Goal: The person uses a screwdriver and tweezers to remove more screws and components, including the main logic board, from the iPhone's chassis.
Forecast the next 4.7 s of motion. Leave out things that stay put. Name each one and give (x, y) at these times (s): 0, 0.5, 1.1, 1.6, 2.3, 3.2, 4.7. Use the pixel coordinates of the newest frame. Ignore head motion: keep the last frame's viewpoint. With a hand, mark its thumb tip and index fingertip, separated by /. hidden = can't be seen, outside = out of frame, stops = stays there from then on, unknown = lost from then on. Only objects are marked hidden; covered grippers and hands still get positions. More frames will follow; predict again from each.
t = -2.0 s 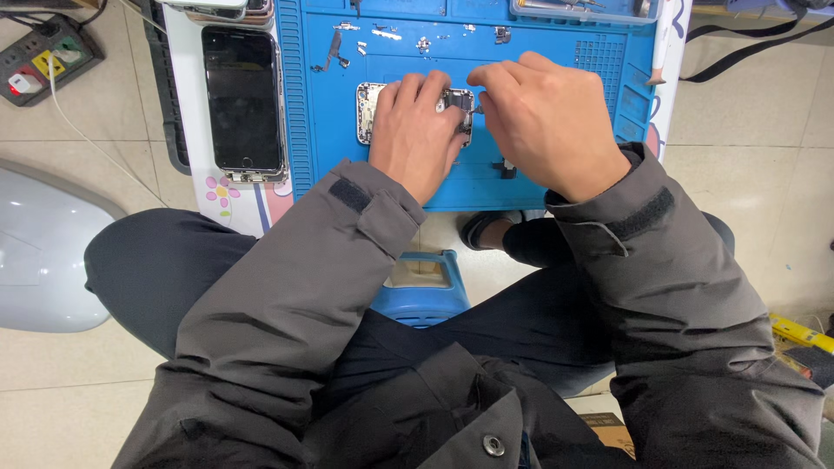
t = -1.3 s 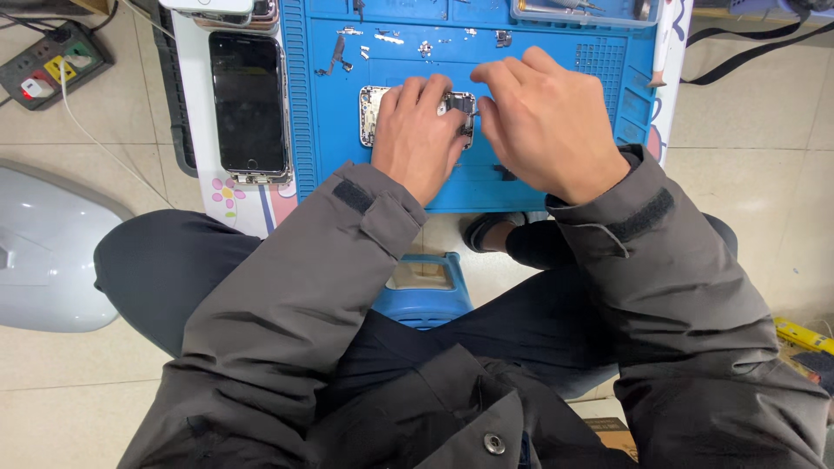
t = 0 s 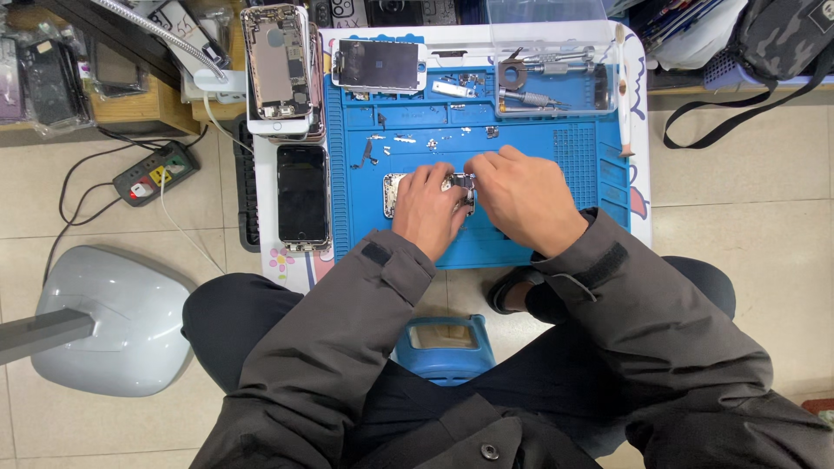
light blue precision screwdriver: hidden hidden hidden hidden (475, 186) (518, 189) (503, 182)
right hand: (479, 176)/(487, 183) (480, 177)/(488, 182) (479, 177)/(490, 188) (473, 171)/(483, 184) (479, 168)/(490, 182) (505, 181)/(509, 166) (484, 178)/(491, 184)

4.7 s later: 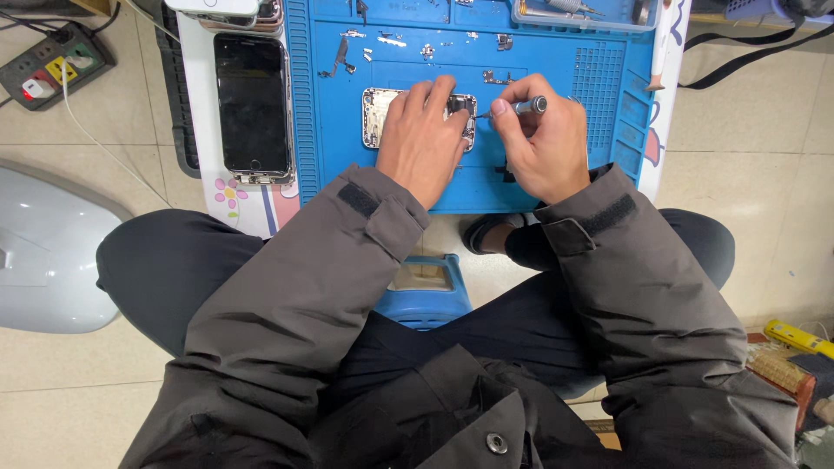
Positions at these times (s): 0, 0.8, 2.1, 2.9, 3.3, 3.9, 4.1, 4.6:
light blue precision screwdriver: (519, 108) (515, 116) (511, 118) (503, 116) (505, 99) (587, 95) (620, 81) (612, 76)
right hand: (497, 101)/(502, 111) (489, 104)/(508, 104) (504, 116)/(496, 112) (506, 110)/(493, 114) (478, 103)/(499, 84) (571, 81)/(587, 69) (627, 66)/(638, 66) (611, 60)/(619, 65)

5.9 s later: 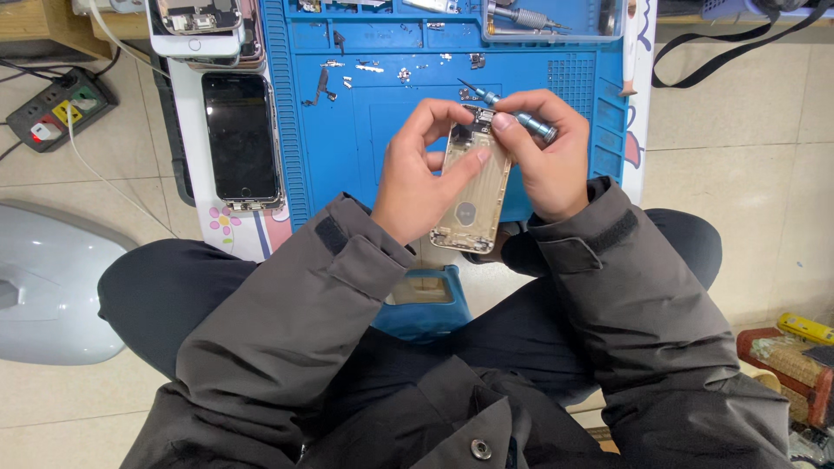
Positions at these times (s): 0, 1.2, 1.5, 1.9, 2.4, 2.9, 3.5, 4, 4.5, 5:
opened iPhone chassis: (472, 180) (454, 170) (444, 161) (441, 164) (408, 130) (408, 138) stops
light blue precision screwdriver: (513, 113) (566, 30) outside (553, 22) stops
silver precision screwdriver: hidden hidden outside outside outside (572, 72) (489, 103) (490, 98) (484, 103) (483, 119)
left hand: (486, 150)/(470, 125) (454, 130)/(448, 90) (444, 121)/(436, 78) (449, 130)/(440, 97) (432, 108)/(442, 75) (444, 120)/(450, 96) (460, 153)/(456, 120) (460, 152)/(458, 118) (459, 153)/(455, 123) (459, 150)/(452, 125)
right hand: (499, 116)/(498, 109) (581, 62)/(554, 51) outside outside outside (593, 40)/(603, 7) (491, 100)/(489, 78) (473, 113)/(491, 67) (466, 117)/(480, 74) (472, 114)/(477, 109)

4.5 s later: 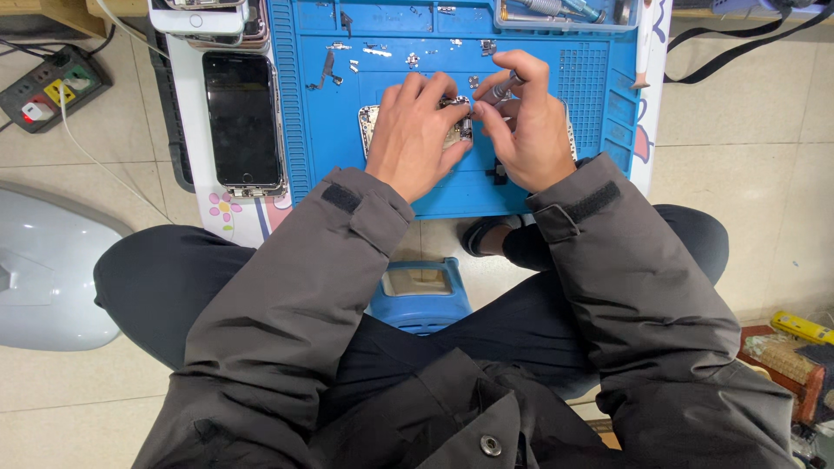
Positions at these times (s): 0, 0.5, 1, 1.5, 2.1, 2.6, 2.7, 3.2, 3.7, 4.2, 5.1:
silver precision screwdriver: (499, 90) (498, 107) (499, 112) (498, 107) (483, 104) (478, 109) (477, 109) (486, 104) stops
right hand: (479, 105)/(497, 60) (485, 101)/(491, 97) (484, 110)/(499, 109) (481, 110)/(494, 94) (465, 99)/(489, 98) (479, 84)/(482, 77) (477, 83)/(484, 81) (483, 105)/(483, 93) (476, 99)/(483, 88) (486, 104)/(483, 98) (455, 99)/(485, 91)

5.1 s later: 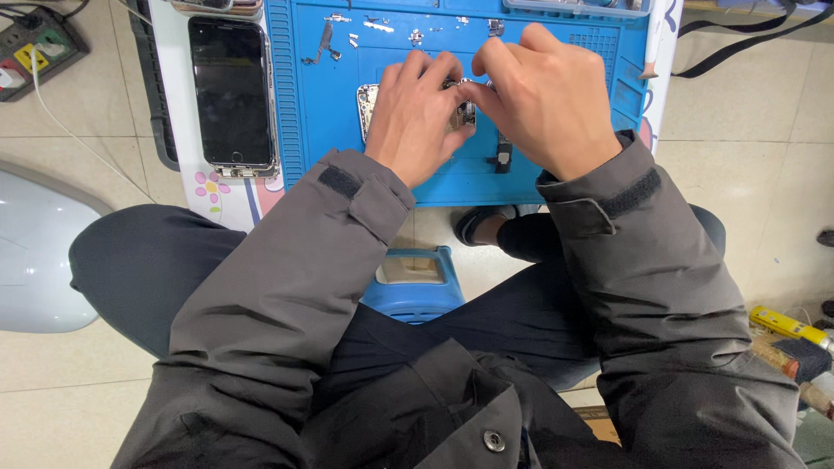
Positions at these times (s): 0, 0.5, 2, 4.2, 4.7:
silver precision screwdriver: (490, 85) (497, 83) (486, 92) outside outside
right hand: (460, 80)/(493, 74) (483, 83)/(494, 65) (491, 61)/(491, 66) outside outside

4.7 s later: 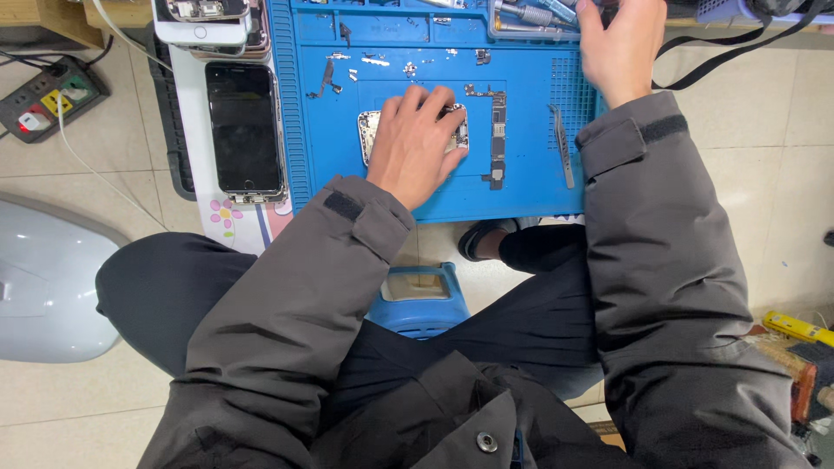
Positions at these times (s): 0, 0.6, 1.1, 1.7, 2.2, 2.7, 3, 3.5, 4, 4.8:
curved metal tweezers: (563, 146) (562, 148) (560, 136) (583, 162) (510, 196) (493, 205) (484, 204) (479, 203) (483, 198) (546, 188)
tiny thin metal phone part: (456, 176) (456, 176) (456, 176) (456, 176) (456, 176) (456, 176) (456, 176) (456, 176) (456, 176) (501, 156)
left hand: (466, 147)/(460, 114) (463, 148)/(460, 112) (463, 150)/(460, 114) (464, 149)/(458, 121) (463, 146)/(455, 125) (462, 144)/(456, 130) (460, 143)/(456, 128) (460, 141)/(457, 127) (456, 134)/(459, 124) (489, 156)/(499, 148)
right hand: outside (548, 133)/(564, 133) (563, 117)/(560, 104) (557, 147)/(538, 126) (482, 192)/(485, 185) (467, 202)/(468, 195) (460, 205)/(460, 193) (456, 201)/(455, 193) (463, 195)/(464, 188) (515, 169)/(519, 165)

